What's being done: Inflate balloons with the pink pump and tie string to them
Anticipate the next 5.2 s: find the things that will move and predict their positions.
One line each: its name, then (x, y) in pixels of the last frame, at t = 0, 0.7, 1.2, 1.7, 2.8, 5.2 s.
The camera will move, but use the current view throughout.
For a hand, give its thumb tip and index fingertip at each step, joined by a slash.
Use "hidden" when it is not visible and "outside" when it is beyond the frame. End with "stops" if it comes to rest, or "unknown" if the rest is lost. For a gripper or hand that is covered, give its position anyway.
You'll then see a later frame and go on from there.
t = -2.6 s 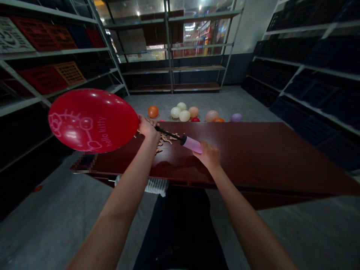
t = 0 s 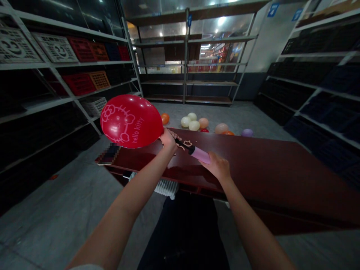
red Hello Kitty balloon: (132, 121) (123, 112) (153, 115) (127, 117) (153, 115) hidden
pink hand pump: (197, 152) (202, 150) (203, 151) (197, 153) (204, 150) (196, 154)
left hand: (167, 127)/(169, 134) (159, 115)/(164, 125) (185, 128)/(186, 135) (165, 125)/(166, 133) (185, 124)/(189, 134) unknown

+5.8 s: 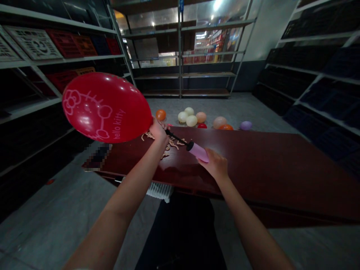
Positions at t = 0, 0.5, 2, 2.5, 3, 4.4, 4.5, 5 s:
red Hello Kitty balloon: (107, 108) (136, 113) (142, 120) (135, 121) (151, 104) (192, 107) (191, 109) (196, 108)
left hand: (153, 114)/(158, 125) (176, 124)/(177, 132) (179, 129)/(181, 136) (166, 130)/(167, 136) (171, 129)/(169, 130) (189, 134)/(186, 136) (188, 131)/(186, 136) (184, 129)/(183, 134)
right hand: (200, 156)/(204, 151) (198, 156)/(204, 150) (201, 156)/(205, 146) (184, 151)/(184, 144) (177, 149)/(174, 141) (188, 130)/(187, 132) (188, 130)/(187, 132) (191, 127)/(190, 128)

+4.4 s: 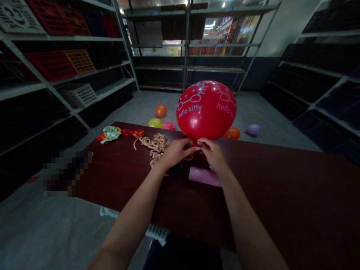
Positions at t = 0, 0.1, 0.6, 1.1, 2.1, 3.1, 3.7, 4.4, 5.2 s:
red Hello Kitty balloon: (206, 110) (204, 113) (212, 112) (219, 114) (218, 115) (196, 99) (200, 96) (208, 98) (214, 84)
short beige string: (190, 151) (190, 152) (186, 151) (194, 144) (198, 137) (202, 105) (208, 101) (205, 106) (199, 108)
left hand: (198, 149)/(194, 150) (197, 146)/(193, 150) (191, 142)/(189, 146) (190, 147)/(188, 149) (189, 130)/(195, 129) (202, 106)/(204, 106) (207, 105)/(213, 104) (203, 105)/(204, 106) (199, 99)/(200, 106)
right hand: (197, 142)/(195, 144) (197, 142)/(195, 144) (202, 140)/(200, 139) (208, 135)/(207, 136) (209, 134)/(206, 135) (198, 109)/(196, 109) (206, 105)/(200, 110) (212, 102)/(205, 99) (193, 123)/(191, 118)

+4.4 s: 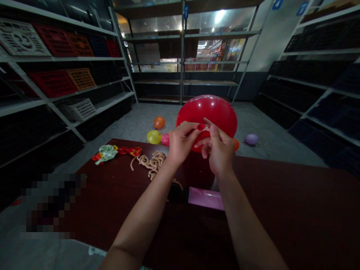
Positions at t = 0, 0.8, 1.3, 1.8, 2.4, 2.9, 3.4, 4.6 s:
red Hello Kitty balloon: (206, 121) (211, 107) (212, 111) (209, 105) (225, 99) (212, 114) (209, 126) (202, 128)
short beige string: (204, 128) (198, 129) (203, 128) (209, 132) (211, 135) (208, 134) (201, 134) (197, 127)
left hand: (202, 128)/(203, 128) (197, 121)/(198, 127) (201, 122)/(203, 124) (204, 122)/(205, 133) (210, 136)/(211, 132) (203, 129)/(202, 132) (199, 124)/(198, 130) (202, 122)/(192, 124)
right hand: (211, 125)/(203, 120) (192, 143)/(190, 138) (199, 137)/(197, 142) (216, 130)/(221, 139) (212, 134)/(216, 144) (212, 132)/(211, 140) (204, 143)/(203, 141) (200, 134)/(199, 135)

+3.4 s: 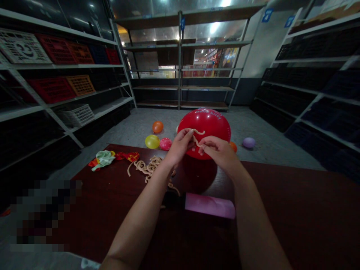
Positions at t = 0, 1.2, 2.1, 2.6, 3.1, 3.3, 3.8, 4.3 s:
red Hello Kitty balloon: (204, 131) (197, 133) (205, 132) (206, 127) (210, 122) (196, 132) (195, 121) (200, 132)
short beige string: (197, 139) (193, 132) (199, 132) (201, 136) (195, 131) (200, 133) (209, 127) (206, 128)
left hand: (195, 129)/(194, 135) (197, 127)/(188, 129) (200, 130)/(195, 128) (204, 131)/(201, 138) (194, 121)/(195, 132) (189, 119)/(190, 137) (205, 136)/(213, 131) (204, 133)/(211, 129)
right hand: (200, 147)/(199, 145) (195, 139)/(195, 140) (198, 135)/(197, 139) (195, 138)/(195, 142) (191, 139)/(191, 141) (196, 137)/(197, 139) (202, 134)/(203, 136) (201, 135)/(201, 135)

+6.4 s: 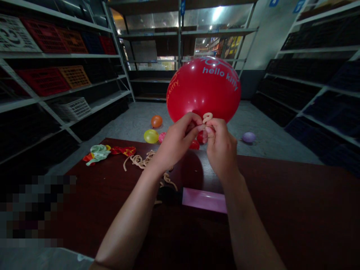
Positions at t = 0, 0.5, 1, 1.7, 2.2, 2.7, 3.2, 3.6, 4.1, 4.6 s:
red Hello Kitty balloon: (204, 92) (204, 89) (206, 103) (210, 97) (207, 90) (206, 91) (206, 102) (200, 90) (192, 88) (221, 80)
short beige string: (207, 119) (208, 118) (203, 119) (205, 119) (214, 114) (210, 118) (205, 125) (203, 122) (203, 119) (191, 121)
left hand: (202, 128)/(203, 128) (205, 127)/(204, 129) (204, 122)/(201, 129) (201, 122)/(203, 128) (204, 127)/(209, 122) (205, 126)/(205, 128) (207, 135)/(203, 132) (205, 130)/(204, 119) (199, 127)/(199, 125) (184, 108)/(186, 116)
right hand: (207, 126)/(202, 128) (209, 127)/(203, 129) (206, 129)/(199, 130) (206, 129)/(200, 126) (212, 125)/(208, 125) (212, 126)/(206, 126) (208, 129)/(203, 128) (205, 125)/(204, 126) (202, 123)/(198, 126) (194, 127)/(193, 130)

